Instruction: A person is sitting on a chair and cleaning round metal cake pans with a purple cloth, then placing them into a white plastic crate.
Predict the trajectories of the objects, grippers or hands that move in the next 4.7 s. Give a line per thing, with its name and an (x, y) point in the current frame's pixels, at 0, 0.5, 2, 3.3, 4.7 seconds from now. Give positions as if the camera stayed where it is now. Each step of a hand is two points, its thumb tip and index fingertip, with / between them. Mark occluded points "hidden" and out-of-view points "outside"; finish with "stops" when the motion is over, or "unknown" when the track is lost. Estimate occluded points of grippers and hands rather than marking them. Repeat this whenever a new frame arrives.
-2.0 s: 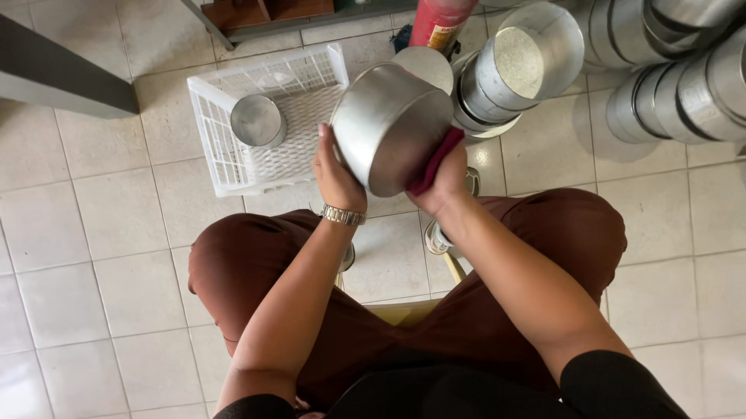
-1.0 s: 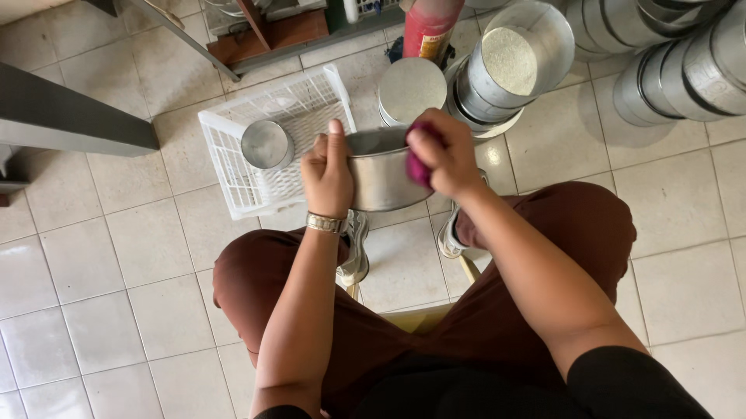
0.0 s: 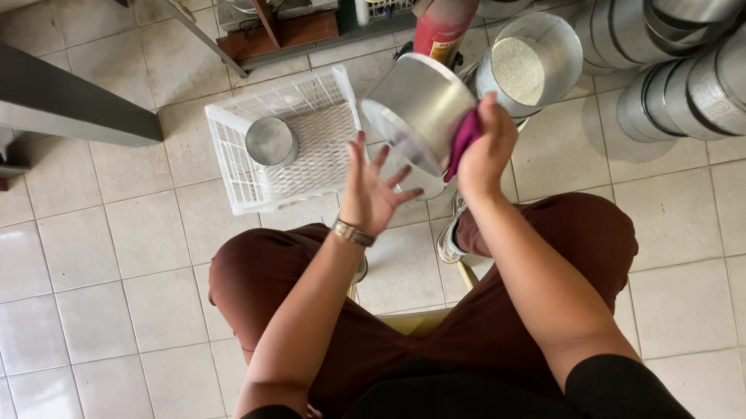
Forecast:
purple cloth: (463, 140) (486, 123) (433, 159) (451, 123) (410, 175)
round metal cake pan: (417, 113) (363, 130) (384, 141) (406, 144) (393, 141)
left hand: (348, 144)/(364, 136) (329, 156)/(343, 129) (377, 157)/(361, 124) (414, 158)/(373, 103) (359, 136)/(375, 134)
right hand: (498, 104)/(480, 137) (524, 88)/(476, 83) (422, 140)/(414, 150) (451, 103)/(430, 109) (415, 193)/(399, 193)

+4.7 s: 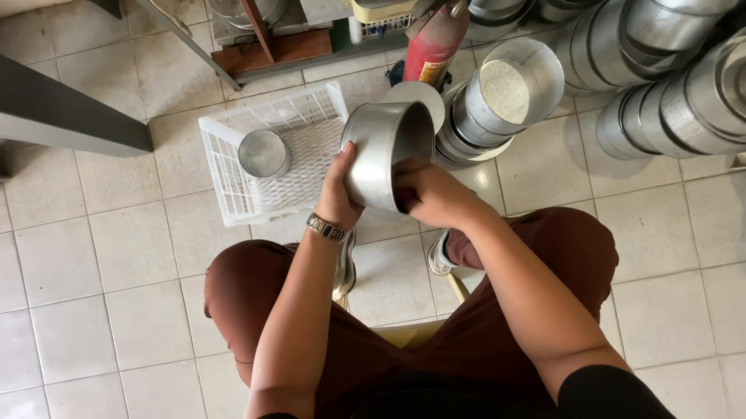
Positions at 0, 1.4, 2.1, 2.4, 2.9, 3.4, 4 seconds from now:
purple cloth: (404, 190) (425, 130) (425, 134) (410, 141) (424, 133) (419, 153) (421, 128)
round metal cake pan: (387, 156) (397, 167) (371, 149) (378, 151) (376, 161) (381, 153) (378, 159)
left hand: (355, 151)/(370, 149) (372, 156)/(388, 160) (350, 147)/(359, 149) (353, 136)/(377, 145) (371, 139)/(366, 142) (373, 145)/(359, 132) (362, 138)/(367, 149)
right hand: (409, 207)/(393, 207) (412, 174)/(407, 164) (430, 143)/(428, 124) (398, 156)/(397, 140) (411, 177)/(399, 164) (424, 145)/(413, 138) (399, 175)/(387, 149)

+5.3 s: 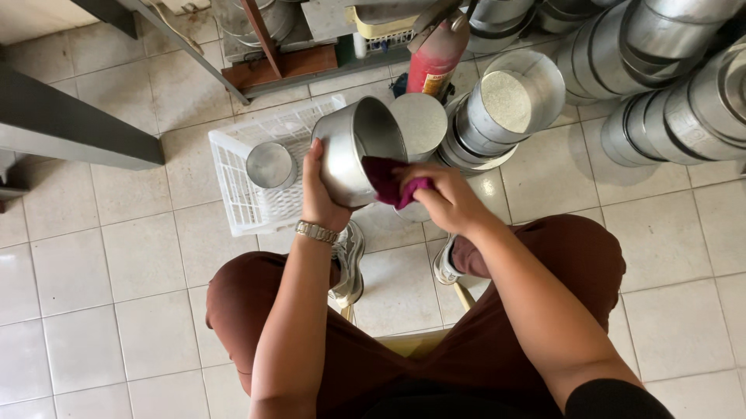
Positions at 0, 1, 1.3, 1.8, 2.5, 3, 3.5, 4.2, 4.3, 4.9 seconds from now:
purple cloth: (394, 183) (432, 153) (424, 170) (408, 204) (407, 169) (420, 156) (425, 149) (431, 140) (416, 142) (416, 128)
round metal cake pan: (359, 151) (393, 173) (395, 169) (384, 160) (376, 160) (375, 152) (389, 165) (362, 151) (373, 154) (377, 160)
left hand: (319, 137)/(344, 146) (375, 162)/(382, 165) (385, 165)/(377, 138) (363, 147)/(359, 139) (337, 152)/(364, 151) (351, 165)/(352, 151) (357, 159)/(369, 157) (356, 151)/(328, 130) (374, 163)/(342, 132) (415, 211)/(387, 143)
right hand: (416, 195)/(403, 206) (406, 199)/(403, 189) (375, 210)/(378, 209) (401, 201)/(403, 206) (421, 148)/(404, 147) (427, 143)/(416, 138) (393, 213)/(406, 228) (453, 133)/(439, 122) (425, 165)/(422, 152) (426, 157)/(418, 121)

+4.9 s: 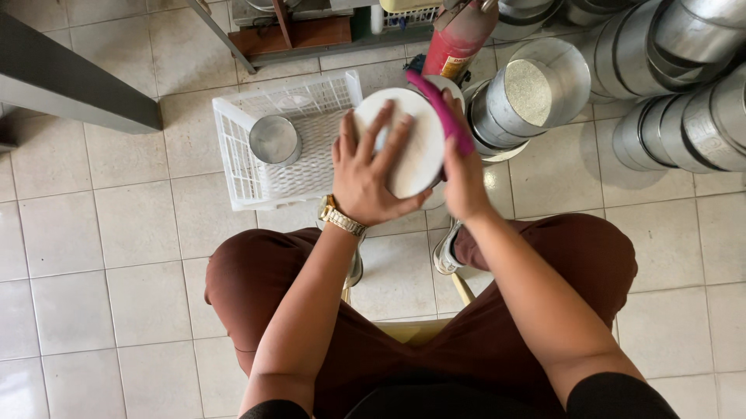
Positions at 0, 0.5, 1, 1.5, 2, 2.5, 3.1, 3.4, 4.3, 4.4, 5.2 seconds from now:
purple cloth: (443, 111) (468, 110) (408, 119) (394, 138) (421, 114) (436, 108) (420, 191) (441, 175) (429, 168) (426, 168) (418, 183)
round metal cake pan: (399, 142) (428, 160) (392, 138) (393, 134) (407, 155) (407, 150) (403, 124) (410, 119) (385, 141) (383, 139) (261, 111)
left hand: (433, 199)/(412, 124) (358, 134)/(358, 103) (364, 131)/(373, 142) (363, 134)/(371, 141) (391, 147)/(390, 161) (391, 148)/(392, 155) (418, 157)/(399, 158) (424, 184)/(401, 172) (385, 153)/(336, 109) (417, 189)/(364, 112) (297, 143)/(251, 73)
right hand: (452, 143)/(445, 104) (477, 115)/(462, 119) (403, 175)/(401, 130) (388, 198)/(379, 161) (419, 175)/(411, 129) (441, 148)/(443, 103) (435, 153)/(410, 148) (455, 127)/(428, 132) (420, 121)/(422, 139) (421, 129)/(418, 128) (398, 169)/(404, 153)

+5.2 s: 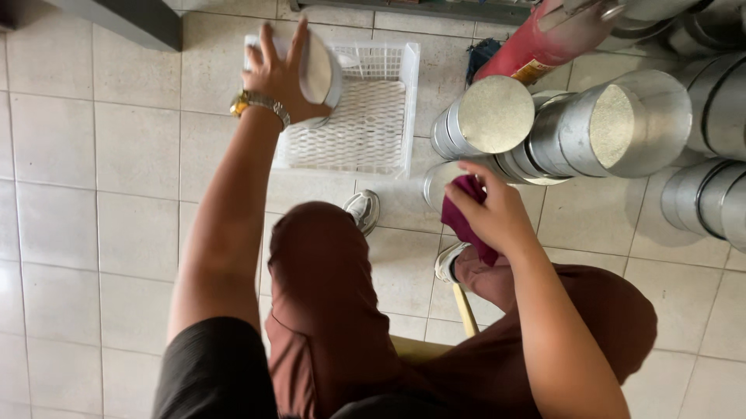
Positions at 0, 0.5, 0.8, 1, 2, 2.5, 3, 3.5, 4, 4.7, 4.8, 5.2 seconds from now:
purple cloth: (466, 213) (446, 212) (443, 214) (443, 217) (438, 220) (436, 218) (451, 214) (543, 207) (567, 194) (591, 165) (606, 146) (526, 211)
round metal cake pan: (303, 76) (304, 92) (306, 94) (306, 93) (298, 90) stops
round metal cake pan: (446, 187) (446, 187) (446, 187) (446, 187) (446, 187) (446, 187) (446, 187) (446, 187) (457, 185) (503, 212) (517, 200) (458, 201)
left hand: (336, 123)/(302, 27) (327, 129)/(307, 66) (328, 128)/(306, 67) (328, 126)/(305, 65) (331, 123)/(305, 67) (336, 126)/(304, 64) (420, 108)/(430, 60) (516, 141)/(538, 128) (455, 202)/(487, 200) (487, 265)/(540, 194) (499, 259)/(527, 157) (492, 284)/(437, 136)
right hand: (450, 194)/(459, 171) (433, 216)/(442, 195) (428, 218)/(438, 200) (429, 221)/(439, 202) (426, 222)/(433, 205) (423, 219)/(432, 204) (436, 222)/(448, 202) (531, 225)/(543, 215) (566, 210)/(572, 203) (605, 167)/(613, 167) (625, 158)/(627, 152) (492, 274)/(503, 227)

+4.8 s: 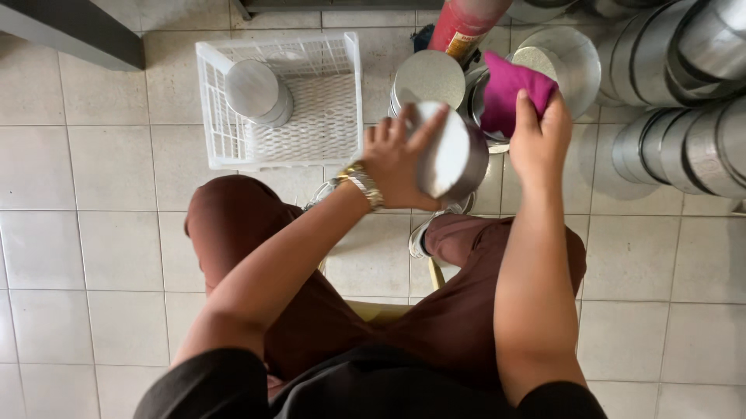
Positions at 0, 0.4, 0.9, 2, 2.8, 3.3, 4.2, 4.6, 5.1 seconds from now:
purple cloth: (511, 93) (413, 137) (441, 120) (397, 137) (373, 137) (406, 133) (402, 144) (415, 129) (389, 145)
round metal cake pan: (445, 154) (364, 152) (405, 182) (392, 161) (364, 106) (366, 85) (383, 125) (399, 144) (401, 141)
left hand: (444, 214)/(444, 112) (414, 219)/(339, 90) (408, 226)/(436, 170) (365, 140)/(378, 158) (321, 123)/(343, 119) (320, 120)/(340, 111) (334, 121)/(337, 121) (350, 136)/(352, 134) (348, 130)/(356, 126)
right hand: (525, 100)/(530, 97) (403, 202)/(397, 154) (457, 157)/(456, 97) (387, 197)/(371, 165) (366, 208)/(345, 174) (398, 187)/(391, 154) (406, 162)/(402, 124) (401, 164)/(420, 104) (372, 201)/(373, 141)

